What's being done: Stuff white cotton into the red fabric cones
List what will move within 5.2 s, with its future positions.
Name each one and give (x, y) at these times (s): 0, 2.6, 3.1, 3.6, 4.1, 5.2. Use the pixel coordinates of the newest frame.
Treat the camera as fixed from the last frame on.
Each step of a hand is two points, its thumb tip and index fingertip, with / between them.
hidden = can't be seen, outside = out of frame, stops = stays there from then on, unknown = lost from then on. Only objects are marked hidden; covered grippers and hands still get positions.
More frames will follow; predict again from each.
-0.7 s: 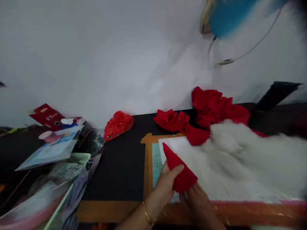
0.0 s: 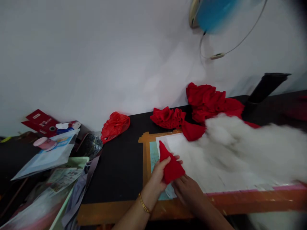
red fabric cone: hidden hidden (176, 125) (167, 154) (164, 151) (169, 156)
tuft of white cotton: hidden hidden hidden hidden (193, 159) (196, 174)
left hand: (170, 156)/(172, 155) (203, 137)/(200, 130) (172, 120)/(175, 117) (176, 166)/(177, 152) (189, 158)/(187, 161) (176, 172)/(174, 160)

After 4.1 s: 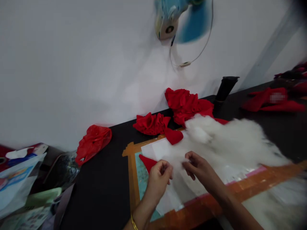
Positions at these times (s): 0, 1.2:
red fabric cone: (149, 164) (155, 168)
tuft of white cotton: (178, 167) (183, 181)
left hand: (173, 166)/(172, 170) (164, 184)/(160, 171)
right hand: (182, 163)/(185, 162) (195, 184)/(200, 185)

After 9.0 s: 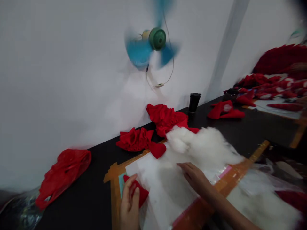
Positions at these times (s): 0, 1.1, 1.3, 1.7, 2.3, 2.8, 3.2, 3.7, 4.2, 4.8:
red fabric cone: (138, 191) (123, 204) stops
tuft of white cotton: (170, 180) (173, 175) (171, 180) (173, 180) (166, 188) (167, 191) (167, 190) (167, 191) (171, 188) (167, 187)
left hand: (139, 186)/(135, 177) (164, 182)/(164, 171) (164, 189)/(167, 164) (163, 186)/(169, 179) (149, 186)/(152, 188) (156, 198)/(161, 194) (156, 202)/(155, 183) (153, 196)/(158, 197) (166, 203)/(166, 178) (152, 196)/(158, 187)
right hand: (186, 171)/(176, 164) (177, 165)/(172, 155) (176, 180)/(166, 176) (181, 175)/(177, 163) (178, 175)/(175, 176) (172, 186)/(170, 186) (179, 184)/(175, 175) (179, 186)/(173, 186) (180, 194)/(174, 184) (182, 186)/(178, 180)

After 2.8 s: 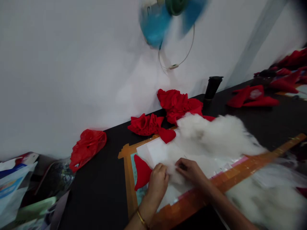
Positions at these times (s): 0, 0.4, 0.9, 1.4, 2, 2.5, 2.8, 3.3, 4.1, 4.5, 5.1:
tuft of white cotton: (174, 171) (174, 170) (174, 171) (178, 169) (175, 168) (173, 171) (174, 171) (174, 171) (170, 171) (169, 161) (174, 163)
left hand: (164, 175)/(168, 173) (163, 178)/(163, 163) (161, 173)/(165, 174) (173, 180)/(174, 160) (159, 173)/(166, 167) (170, 176)/(173, 166) (165, 175)/(172, 173) (169, 177)/(165, 160) (155, 177)/(158, 172) (164, 180)/(167, 182) (165, 174)/(168, 172)
right hand: (179, 167)/(177, 167) (187, 166)/(183, 158) (186, 168)/(180, 168) (187, 175)/(181, 166) (189, 168)/(186, 163) (179, 170)/(174, 167) (181, 173)/(176, 169) (180, 169)/(177, 162) (187, 169)/(181, 160) (177, 174)/(173, 176) (186, 169)/(178, 164)

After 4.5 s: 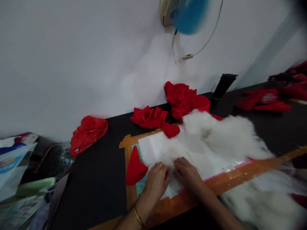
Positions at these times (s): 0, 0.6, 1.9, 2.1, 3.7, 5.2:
red fabric cone: (135, 167) (135, 167) (149, 158) (152, 160) (143, 164) hidden
tuft of white cotton: (170, 157) (175, 158) (163, 181) (168, 171) (157, 182) hidden
left hand: (164, 174)/(167, 176) (166, 168)/(169, 167) (149, 160)/(150, 152) (159, 162)/(161, 159) (150, 158)/(146, 155) unknown
right hand: (178, 169)/(174, 171) (187, 166)/(179, 160) (165, 172)/(161, 177) (169, 163)/(168, 168) (152, 169)/(149, 161) unknown

